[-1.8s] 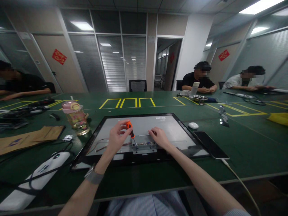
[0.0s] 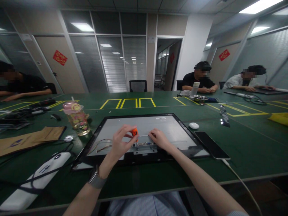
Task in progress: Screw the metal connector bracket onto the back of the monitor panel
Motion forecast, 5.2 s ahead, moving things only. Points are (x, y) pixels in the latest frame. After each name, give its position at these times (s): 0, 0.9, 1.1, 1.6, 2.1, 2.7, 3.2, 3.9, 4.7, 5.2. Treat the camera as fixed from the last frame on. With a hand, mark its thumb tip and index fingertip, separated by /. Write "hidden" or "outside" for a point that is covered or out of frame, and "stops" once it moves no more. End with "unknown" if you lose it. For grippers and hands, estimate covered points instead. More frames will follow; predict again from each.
orange and black screwdriver: (135, 134) (141, 140) (136, 133) (135, 134) stops
left hand: (137, 135)/(137, 128) (142, 141)/(145, 134) (138, 133)/(137, 126) (137, 132)/(136, 126) (134, 128)/(133, 122) (135, 131)/(135, 124) (135, 130)/(134, 124) (134, 130)/(134, 123) (133, 130)/(132, 123) (132, 130)/(131, 124)

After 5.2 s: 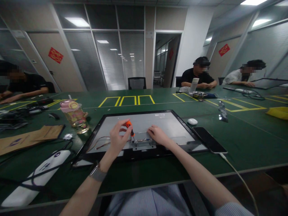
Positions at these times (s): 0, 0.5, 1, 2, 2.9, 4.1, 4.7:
left hand: (131, 127)/(130, 121) (129, 125)/(131, 120) (128, 127)/(132, 121) (128, 125)/(130, 120) (124, 124)/(129, 121) stops

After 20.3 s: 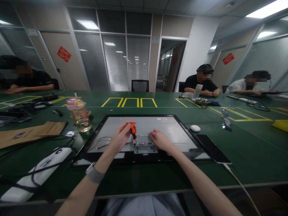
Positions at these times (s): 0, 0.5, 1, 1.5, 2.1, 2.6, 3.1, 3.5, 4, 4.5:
left hand: (131, 125)/(135, 124) (132, 125)/(135, 125) (131, 125)/(132, 126) (129, 124)/(132, 123) (130, 123)/(130, 121) (130, 124)/(131, 121) (128, 123)/(131, 121) (130, 124)/(131, 122) (130, 125)/(130, 123) (129, 123)/(132, 121)

